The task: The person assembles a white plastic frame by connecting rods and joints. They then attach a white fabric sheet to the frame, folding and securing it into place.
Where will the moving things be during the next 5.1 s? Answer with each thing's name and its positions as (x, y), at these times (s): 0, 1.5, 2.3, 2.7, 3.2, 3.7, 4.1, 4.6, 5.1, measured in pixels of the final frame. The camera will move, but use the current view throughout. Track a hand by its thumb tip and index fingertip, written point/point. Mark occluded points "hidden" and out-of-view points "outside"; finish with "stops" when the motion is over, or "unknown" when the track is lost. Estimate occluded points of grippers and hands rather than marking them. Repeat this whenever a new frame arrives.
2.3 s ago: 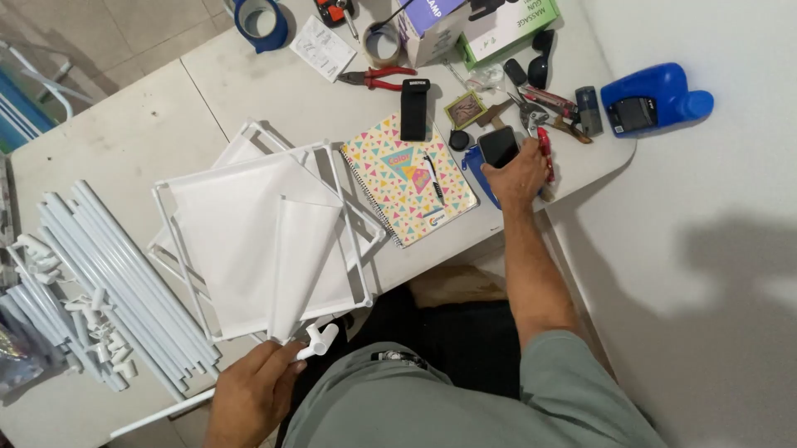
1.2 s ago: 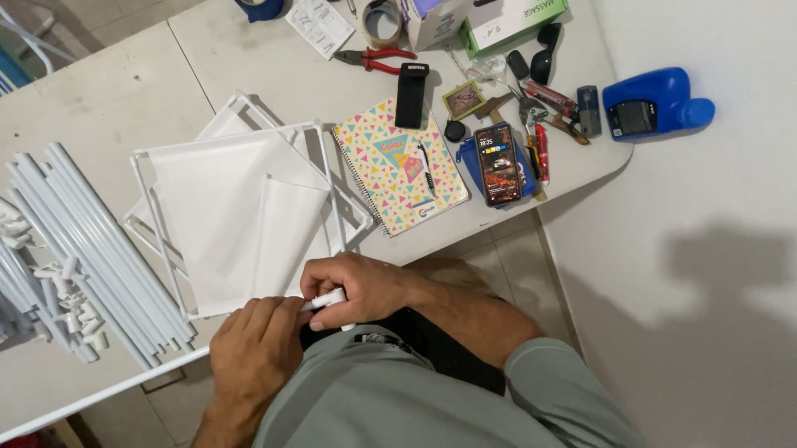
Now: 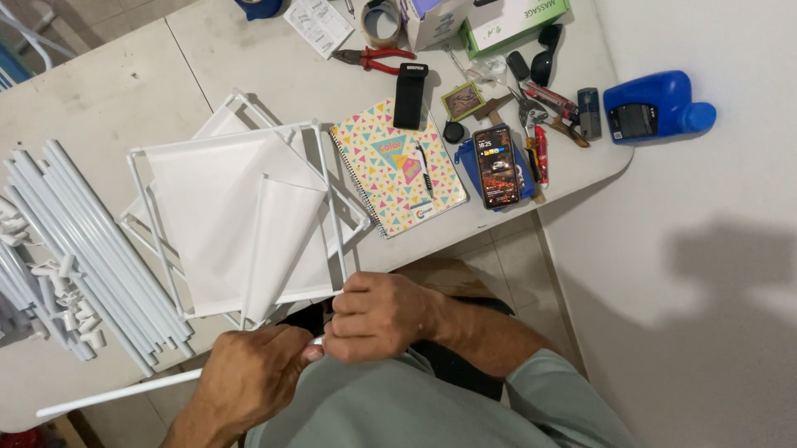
white plastic rod: (181, 377) (99, 373) (302, 235) (241, 301) (201, 304) hidden hidden hidden hidden
white plastic corner joint: hidden (546, 205) (376, 272) (286, 309) (320, 246) (223, 355) (126, 347) (66, 348) (57, 335)
left hand: (316, 349)/(291, 360) (125, 370)/(120, 385) (279, 333)/(291, 327) (269, 298)/(279, 282) (165, 352)/(167, 339) (90, 340)/(80, 329) (104, 337)/(124, 323) (68, 347)/(45, 347) (193, 320)/(195, 304)
right hand: (322, 330)/(331, 337) (519, 194)/(526, 192) (265, 281)/(272, 287) (282, 332)/(281, 307) (290, 215)/(287, 208) (183, 338)/(189, 330) (100, 351)/(126, 327) (179, 350)/(196, 333) (288, 298)/(301, 291)

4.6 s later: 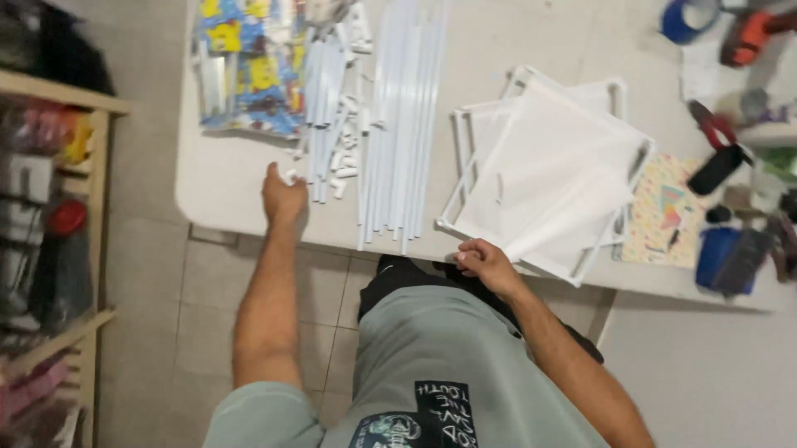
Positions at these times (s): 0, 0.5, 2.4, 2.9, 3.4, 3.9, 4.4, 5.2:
white plastic corner joint: (290, 177) (300, 163) stops
white fabric sheet: (567, 212) (567, 212) (568, 206) (560, 199) (560, 199) (555, 195) (647, 181) (647, 269)
white plastic rod: hidden (533, 241) (767, 234) (394, 154) hidden hidden hidden hidden
white plastic rod: hidden hidden hidden hidden hidden (553, 167) (629, 195) (632, 243)
left hand: (301, 178)/(274, 164) (463, 233)/(465, 220) (519, 233)/(516, 218) (403, 192)/(397, 189) (419, 212)/(410, 197) (492, 258)/(488, 249) (560, 264)/(559, 255) (583, 235)/(559, 229)
right hand: (460, 255)/(462, 247) (537, 264)/(538, 263) (727, 271)/(733, 256) (517, 276)/(514, 250) (618, 204)/(620, 195) (625, 183)/(622, 180) (697, 256)/(709, 251) (773, 280)/(772, 284)

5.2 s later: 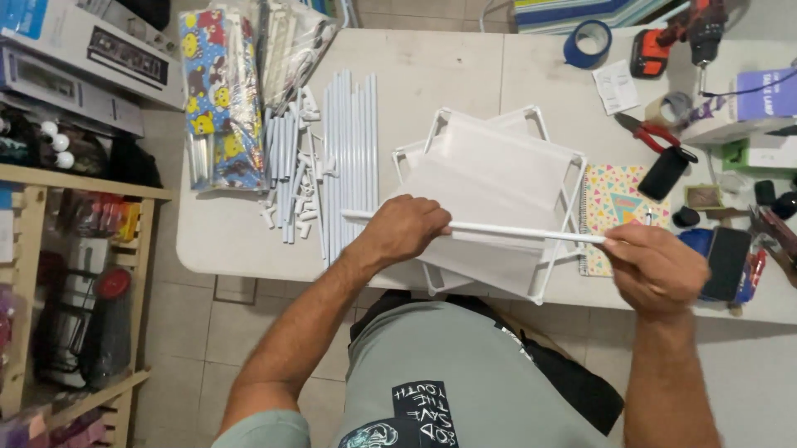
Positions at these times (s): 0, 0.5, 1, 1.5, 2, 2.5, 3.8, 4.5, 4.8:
white fabric sheet: (479, 243) (183, 241) (173, 241) (231, 162) (338, 192) (382, 129) (472, 63) stops
white plastic rod: (486, 228) (447, 165) (361, 180) hidden hidden hidden hidden hidden hidden
white plastic rod frame: (496, 199) (496, 199) (496, 199) (496, 199) (496, 199) (496, 199) (491, 209) (449, 307) (302, 427)
white fabric sheet: (501, 174) (501, 174) (501, 174) (501, 174) (501, 174) (501, 174) (537, 201) (493, 335) outside
white plastic rod: (562, 224) (562, 224) (562, 224) (562, 224) (562, 224) (562, 224) (569, 241) hidden hidden
white plastic corner joint: (582, 158) (582, 158) (582, 158) (582, 158) (582, 158) (582, 158) (599, 170) hidden hidden
left hand: (451, 228)/(437, 228) (65, 300)/(72, 304) (121, 302)/(123, 297) (70, 161)/(88, 169) (334, 191)/(339, 197) (366, 123)/(371, 116) (550, 153)/(547, 152) (510, 356)/(502, 356) outside
right hand: (602, 239)/(607, 243) (469, 225)/(469, 223) (350, 247)/(362, 240) (366, 202)/(351, 196) (356, 207)/(340, 182) (412, 234)/(416, 202) (593, 304)/(594, 290) (576, 405)/(597, 386) outside

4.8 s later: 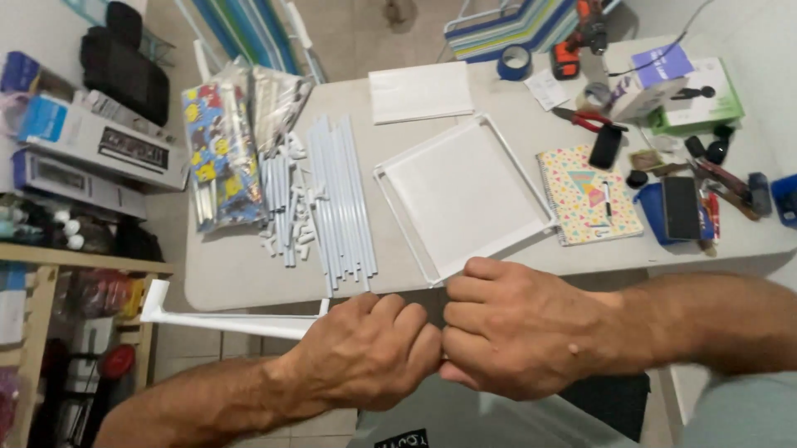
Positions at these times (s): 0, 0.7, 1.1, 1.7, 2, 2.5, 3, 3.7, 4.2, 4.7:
white plastic rod frame: (299, 326) (203, 414) (129, 372) outside outside (254, 387) (233, 361) (164, 416) (189, 338) (462, 73)
white fabric sheet: (280, 325) (247, 434) (128, 397) outside outside (253, 378) (222, 356) outside (156, 350) (461, 63)
white plastic rod: hidden (326, 386) (181, 257) (178, 312) (262, 316) (375, 320) (370, 286) (359, 240) (482, 266) (572, 276)
white plastic corner joint: hidden (423, 425) (344, 403) (242, 375) (254, 391) (313, 391) (368, 391) (369, 401) (510, 278) (593, 287)
white plastic corner joint: hidden (214, 300) outside (131, 329) (222, 334) (339, 339) (318, 276) (279, 146) hidden hidden
left hand: (431, 335)/(406, 351) (244, 402)/(210, 377) outside outside/(142, 436) outside/(147, 436) outside outside outside outside/(5, 431) (396, 39)/(376, 56)
right hand: (431, 370)/(478, 344) (335, 364)/(295, 338) (362, 379)/(353, 357) outside outside outside outside outside (478, 296)/(464, 259) (556, 292)/(556, 271)

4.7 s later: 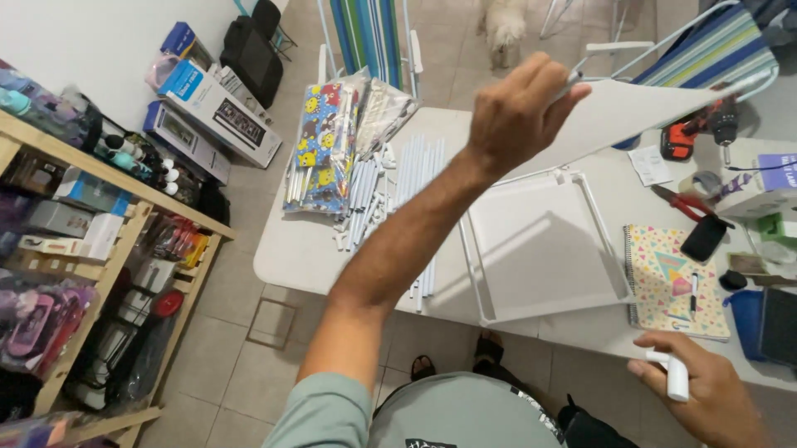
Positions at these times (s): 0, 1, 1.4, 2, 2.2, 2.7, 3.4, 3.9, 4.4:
white plastic rod frame: (598, 131) (564, 256) stops
white fabric sheet: (610, 122) (567, 258) stops
white plastic rod: (655, 357) (625, 232) (641, 239) (567, 301) (522, 315) (294, 314) (449, 190) (465, 146) (504, 77)
white plastic corner joint: (675, 376) (776, 204) (789, 174) (723, 234) (694, 256) (515, 280) (451, 216) (490, 140) (523, 71)
white plastic corner joint: hidden (496, 255) (479, 304) (443, 408) (371, 399) (236, 400) (338, 313) (368, 271) (281, 386)
left hand: (582, 89)/(551, 98) (562, 257)/(558, 247) (508, 304)/(527, 282) (470, 395)/(442, 381) (393, 373)/(387, 387) (254, 375)/(267, 387) (366, 304)/(373, 321) (392, 249)/(368, 270) (295, 379)/(291, 382)
right hand: (636, 368)/(640, 347) (753, 189)/(760, 181) outside/(787, 178) (720, 198)/(693, 211) (690, 219)/(665, 224) (509, 266)/(486, 283) (470, 181)/(444, 220) (515, 106)/(485, 148) (524, 54)/(512, 69)

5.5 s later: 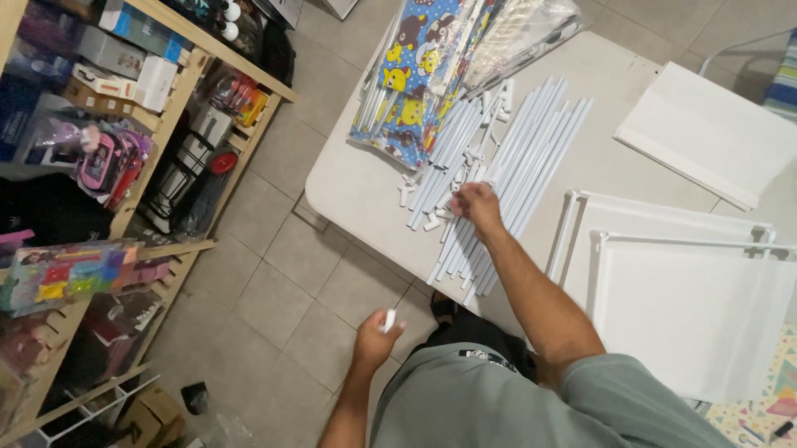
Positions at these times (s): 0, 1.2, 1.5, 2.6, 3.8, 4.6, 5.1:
white plastic rod frame: (691, 317) (682, 311) (683, 298) (666, 404) (447, 272) (392, 270) (500, 232)
white fabric sheet: (691, 324) (682, 331) (683, 319) outside (558, 293) (653, 403) (653, 403)
left hand: (404, 325)/(393, 327) (367, 386)/(369, 379) (360, 376)/(363, 368) (501, 310)/(508, 311) (311, 348)/(328, 330) (298, 349)/(320, 332) (412, 383)/(415, 367)
right hand: (462, 190)/(461, 187) (582, 340)/(609, 340) (618, 360)/(618, 369) outside (651, 330)/(652, 320) (647, 360)/(668, 341) (541, 375)/(556, 370)

